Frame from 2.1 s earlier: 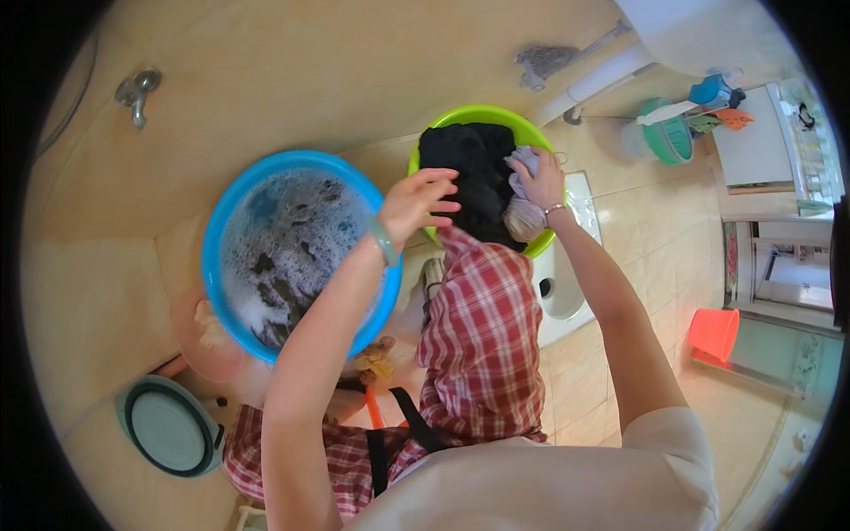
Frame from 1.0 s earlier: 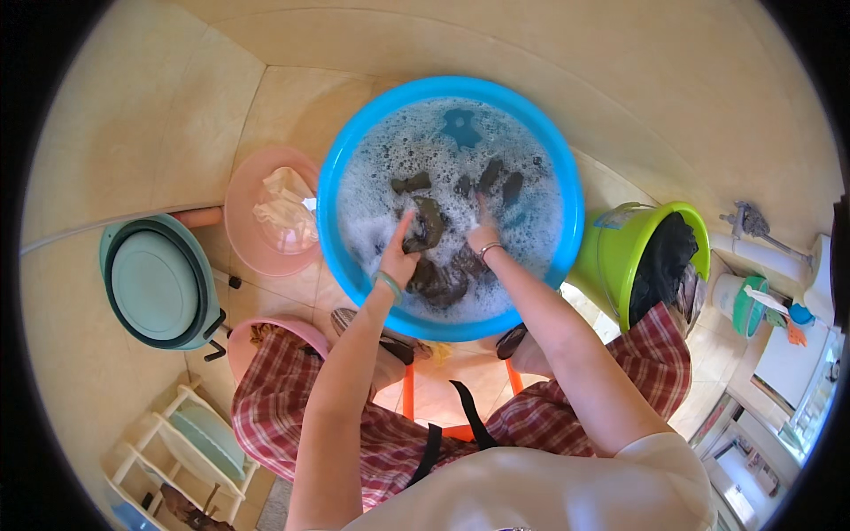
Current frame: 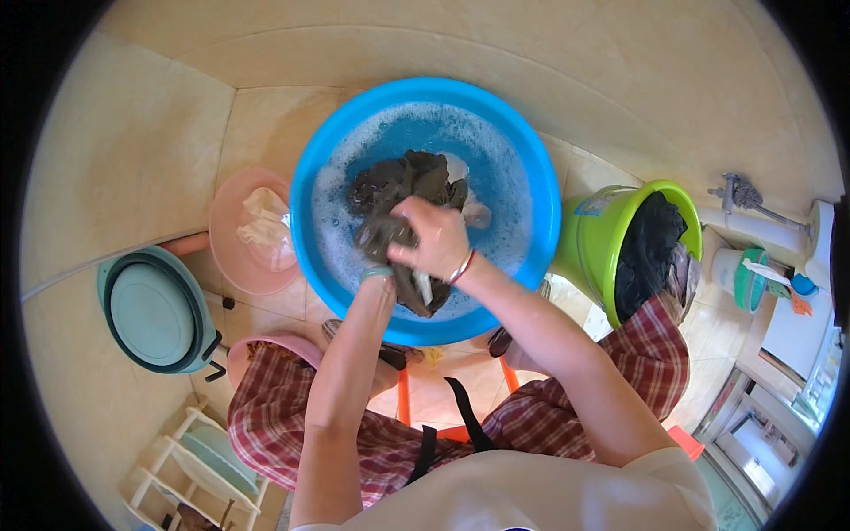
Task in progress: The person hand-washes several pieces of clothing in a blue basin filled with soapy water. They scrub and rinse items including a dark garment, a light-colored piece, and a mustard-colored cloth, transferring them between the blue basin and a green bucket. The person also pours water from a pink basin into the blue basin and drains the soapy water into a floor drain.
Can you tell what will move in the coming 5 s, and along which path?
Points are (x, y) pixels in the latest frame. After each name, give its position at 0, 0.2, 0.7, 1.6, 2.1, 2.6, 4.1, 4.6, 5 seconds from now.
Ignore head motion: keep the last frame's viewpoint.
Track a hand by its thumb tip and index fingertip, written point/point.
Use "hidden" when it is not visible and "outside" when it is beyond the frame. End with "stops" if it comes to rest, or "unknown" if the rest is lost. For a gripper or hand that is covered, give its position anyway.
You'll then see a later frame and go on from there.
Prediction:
dark olive garment: (402, 212) (413, 219) (396, 214) (377, 193) (396, 195) stops
light pink patterned garment: (467, 202) (467, 202) (439, 166) (451, 219) (424, 241) (438, 236) (449, 212) (438, 237) (411, 236)
left hand: (382, 208)/(393, 198) (394, 208)/(391, 188) (367, 215)/(370, 184) (404, 221)/(410, 201) (403, 182)/(414, 185) (409, 214)/(412, 210) (417, 228)/(411, 225) (413, 239)/(413, 228) (395, 234)/(410, 231)
right hand: (389, 251)/(396, 217) (433, 220)/(433, 174) (448, 186)/(457, 171) (452, 219)/(460, 197) (393, 312)/(404, 305) (455, 196)/(459, 200) (405, 247)/(415, 247) (457, 228)/(467, 205) (411, 247)/(410, 247)

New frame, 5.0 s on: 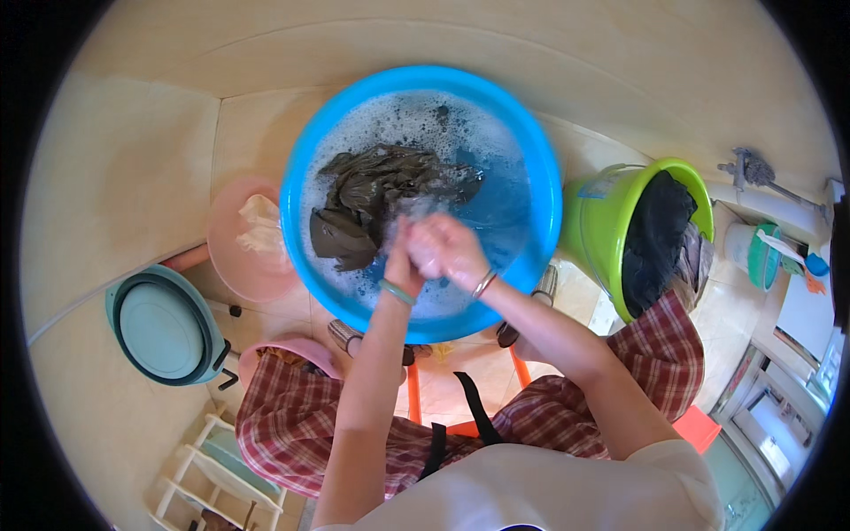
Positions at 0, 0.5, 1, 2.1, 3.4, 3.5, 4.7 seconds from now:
light pink patterned garment: (418, 226) (449, 211) (458, 219) (444, 210) (447, 254) (448, 257) (486, 323)
left hand: (402, 223)/(419, 220) (400, 215)/(398, 233) (417, 221)/(423, 218) (404, 212)/(428, 207) (414, 235)/(440, 211) (415, 237)/(443, 211) (490, 317)/(501, 318)
right hand: (418, 237)/(419, 237) (386, 269)/(400, 263) (485, 196)/(498, 188) (397, 240)/(410, 238) (470, 203)/(468, 180) (474, 203)/(464, 184) (447, 222)/(420, 212)

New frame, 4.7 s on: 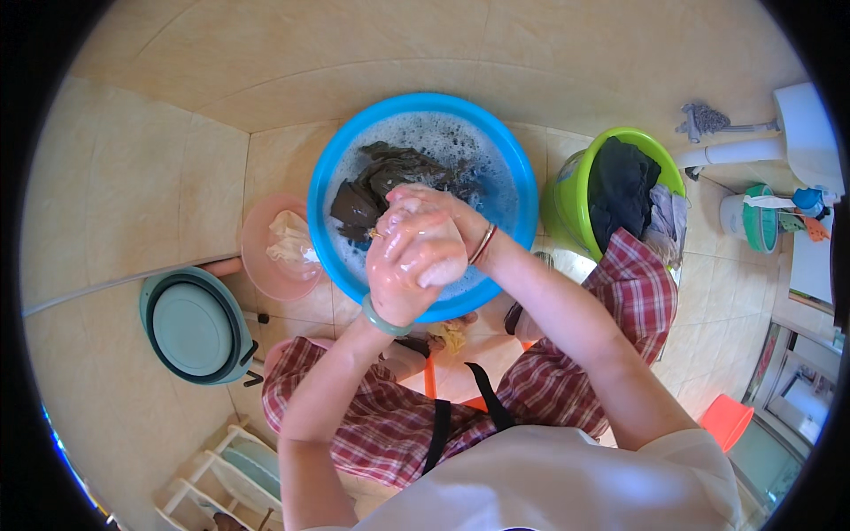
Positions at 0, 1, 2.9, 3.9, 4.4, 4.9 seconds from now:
dark olive garment: (379, 181) (379, 181) (398, 193) (397, 195) (398, 197) (410, 206)
light pink patterned garment: (436, 246) (425, 244) (631, 198) stops
left hand: (449, 258)/(450, 247) (460, 276)/(470, 265) (400, 220)/(375, 194) (359, 194)/(396, 180) (374, 195)/(400, 182) (395, 203)/(389, 186)
right hand: (410, 196)/(393, 196) (397, 221)/(408, 224) (416, 211)/(418, 169) (402, 217)/(408, 200) (357, 252)/(372, 243) (433, 182)/(437, 188)

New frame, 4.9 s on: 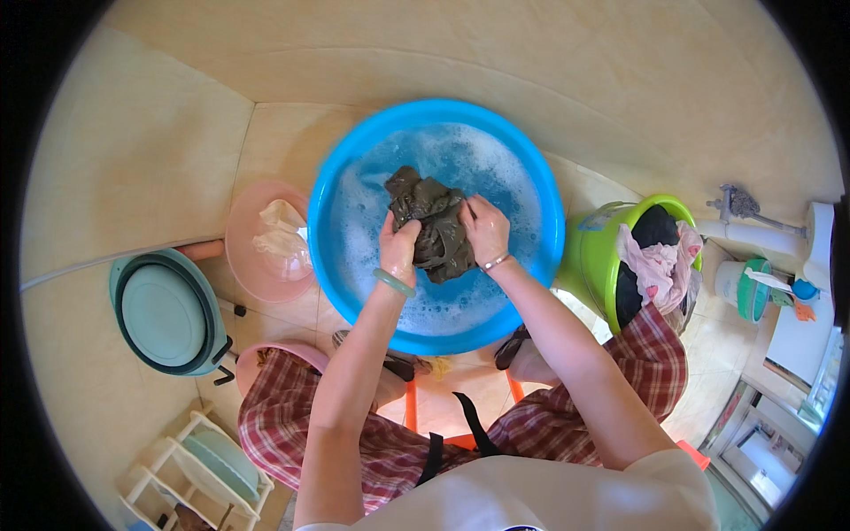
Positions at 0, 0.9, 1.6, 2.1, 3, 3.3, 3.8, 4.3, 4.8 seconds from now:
dark olive garment: (432, 226) (438, 236) (440, 247) (438, 249) (478, 223) (452, 284) (488, 308) (469, 261) (458, 252)
left hand: (416, 220)/(410, 198) (423, 211)/(401, 184) (403, 242)/(387, 216) (404, 224)/(392, 200) (439, 209)/(489, 206) (414, 266)/(442, 261) (461, 253)/(471, 247) (453, 277)/(474, 257) (423, 275)/(451, 246)
right hand: (461, 203)/(463, 210) (455, 218)/(458, 204) (465, 210)/(465, 199) (484, 228)/(488, 208) (474, 229)/(503, 155) (514, 289)/(541, 224) (575, 406)/(582, 361) (494, 203)/(492, 190) (496, 249)/(460, 233)

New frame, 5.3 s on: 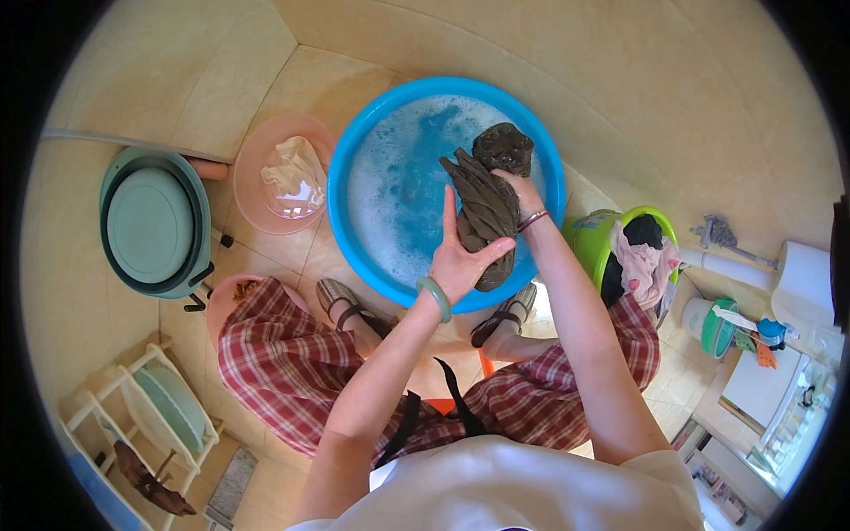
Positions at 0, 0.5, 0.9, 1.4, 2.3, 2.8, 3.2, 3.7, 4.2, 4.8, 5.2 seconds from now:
dark olive garment: (487, 199) (469, 187) (492, 205) (470, 196) (508, 194) (515, 181) (524, 221) (488, 251) (466, 240) (502, 177) (665, 254)
left hand: (505, 239)/(450, 189) (501, 243)/(453, 198) (468, 215)/(501, 226) (433, 199)/(480, 200) (440, 165)/(444, 162) (536, 175)/(553, 158) (527, 257)/(571, 260) (502, 321)/(511, 312) (478, 291)/(491, 289) (393, 145)/(427, 164) (653, 224)/(631, 221)
right hand: (491, 170)/(484, 163) (464, 191)/(481, 164) (509, 144)/(524, 117) (565, 176)/(504, 146) (555, 180)/(566, 165) (513, 129)/(488, 133) (488, 133)/(477, 156) (435, 185)/(450, 213) (440, 173)/(438, 187) (554, 177)/(544, 140) (692, 262)/(699, 237)

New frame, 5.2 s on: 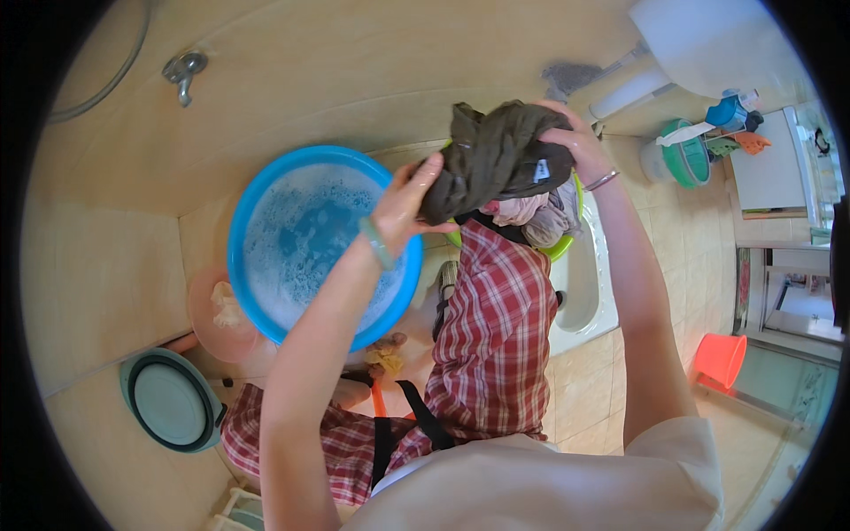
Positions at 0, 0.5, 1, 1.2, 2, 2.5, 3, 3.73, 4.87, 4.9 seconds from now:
dark olive garment: (495, 159) (480, 174) (466, 172) stops
yellow socks: (385, 358) (385, 358) (385, 358) (385, 358) (342, 328) (313, 305) (298, 257) (298, 257) (284, 252) (283, 252)
sheer beige socks: (390, 342) (390, 342) (390, 342) (390, 342) (393, 360) (314, 289) (342, 246) (344, 275) (335, 290) (334, 291)
left hand: (435, 156)/(440, 163) (463, 211)/(461, 170) (438, 220)/(442, 192) (393, 272)/(396, 269) (383, 351)/(390, 359) (322, 311)/(328, 310) (332, 303)/(316, 291) (345, 294)/(331, 280) (329, 295)/(330, 292) (329, 295)/(329, 292)
right hand: (543, 137)/(532, 106) (488, 165)/(499, 145) (483, 155)/(497, 133) (422, 219)/(424, 214) (384, 365)/(380, 353) (330, 299)/(324, 287) (345, 256)/(347, 255) (343, 257)/(345, 254) (314, 246)/(316, 237) (313, 247)/(314, 238)

